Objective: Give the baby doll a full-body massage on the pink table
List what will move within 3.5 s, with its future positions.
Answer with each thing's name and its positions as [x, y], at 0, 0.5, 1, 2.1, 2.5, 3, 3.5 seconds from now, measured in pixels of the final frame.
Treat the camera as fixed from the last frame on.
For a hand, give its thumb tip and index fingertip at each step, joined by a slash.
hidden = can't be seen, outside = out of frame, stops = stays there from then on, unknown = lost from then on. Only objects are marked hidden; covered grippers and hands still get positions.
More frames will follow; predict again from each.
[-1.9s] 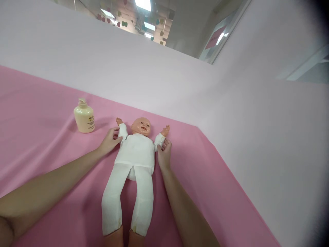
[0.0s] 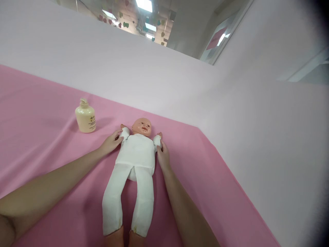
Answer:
left hand: [124, 137]/[124, 131] [125, 138]/[124, 130] [126, 141]/[126, 138] [123, 138]/[124, 131] [123, 140]/[123, 133] [125, 138]/[126, 133] [128, 136]/[125, 140]
right hand: [158, 146]/[159, 139] [158, 146]/[162, 138] [158, 147]/[158, 144] [158, 145]/[156, 143] [158, 148]/[159, 142] [159, 144]/[160, 139] [157, 144]/[157, 149]

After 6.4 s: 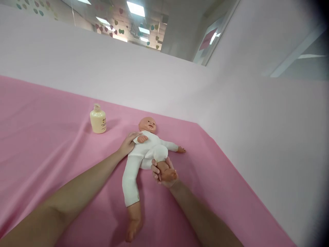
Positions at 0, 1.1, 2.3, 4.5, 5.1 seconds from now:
left hand: [136, 140]/[142, 135] [130, 132]/[127, 130] [136, 139]/[142, 134] [133, 132]/[131, 127] [137, 141]/[144, 136]
right hand: [164, 155]/[155, 164] [161, 175]/[149, 178] [171, 160]/[159, 168] [171, 172]/[162, 182] [166, 154]/[159, 166]

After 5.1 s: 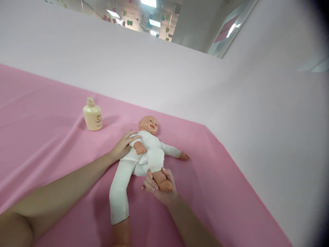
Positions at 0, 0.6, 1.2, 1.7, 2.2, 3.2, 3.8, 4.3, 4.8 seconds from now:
left hand: [132, 143]/[141, 138] [130, 134]/[126, 130] [130, 135]/[126, 130] [133, 144]/[141, 139] [133, 144]/[141, 139] [129, 134]/[126, 131] [132, 138]/[132, 134] [136, 143]/[140, 136] [136, 144]/[140, 137]
right hand: [164, 163]/[153, 179] [173, 207]/[148, 216] [169, 227]/[144, 228] [159, 170]/[148, 186] [159, 170]/[146, 185] [154, 239]/[131, 235] [168, 222]/[143, 219] [168, 165]/[154, 175] [165, 163]/[151, 173]

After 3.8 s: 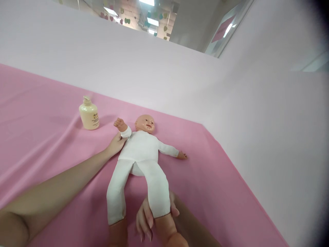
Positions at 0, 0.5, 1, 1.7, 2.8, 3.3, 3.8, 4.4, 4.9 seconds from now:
left hand: [129, 136]/[129, 133] [132, 141]/[137, 135] [133, 143]/[137, 135] [131, 137]/[131, 133] [132, 140]/[135, 134] [129, 141]/[137, 136] [131, 139]/[133, 133] [126, 132]/[126, 131] [122, 129]/[124, 128]
right hand: [163, 218]/[139, 216] [164, 163]/[150, 173] [161, 160]/[147, 171] [159, 189]/[136, 201] [164, 173]/[146, 190] [157, 163]/[144, 175] [159, 175]/[142, 188] [153, 202]/[134, 207] [166, 192]/[145, 209]

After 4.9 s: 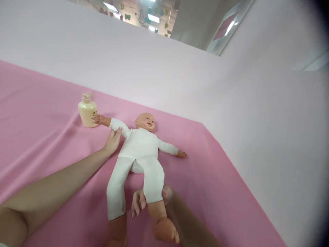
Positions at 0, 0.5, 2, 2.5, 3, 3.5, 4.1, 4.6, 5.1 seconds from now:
left hand: [121, 127]/[124, 126] [135, 141]/[139, 134] [127, 132]/[125, 126] [130, 134]/[130, 131] [131, 137]/[135, 132] [131, 139]/[137, 134] [127, 132]/[127, 128] [125, 130]/[125, 127] [131, 139]/[137, 133]
right hand: [166, 190]/[144, 206] [165, 159]/[150, 176] [157, 196]/[132, 205] unknown

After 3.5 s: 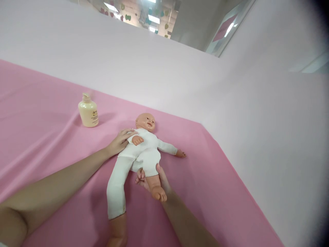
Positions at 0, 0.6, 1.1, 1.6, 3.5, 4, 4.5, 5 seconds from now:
left hand: [131, 139]/[137, 134] [127, 132]/[127, 128] [125, 130]/[125, 127] [131, 139]/[137, 133] [122, 127]/[123, 127] [130, 137]/[135, 134] [133, 140]/[138, 134] [134, 142]/[138, 135]
right hand: [158, 162]/[144, 179] [159, 183]/[138, 198] [155, 202]/[130, 213] [171, 175]/[151, 201] [155, 198]/[131, 204] [166, 169]/[148, 192] [163, 160]/[147, 180] [163, 159]/[147, 179]

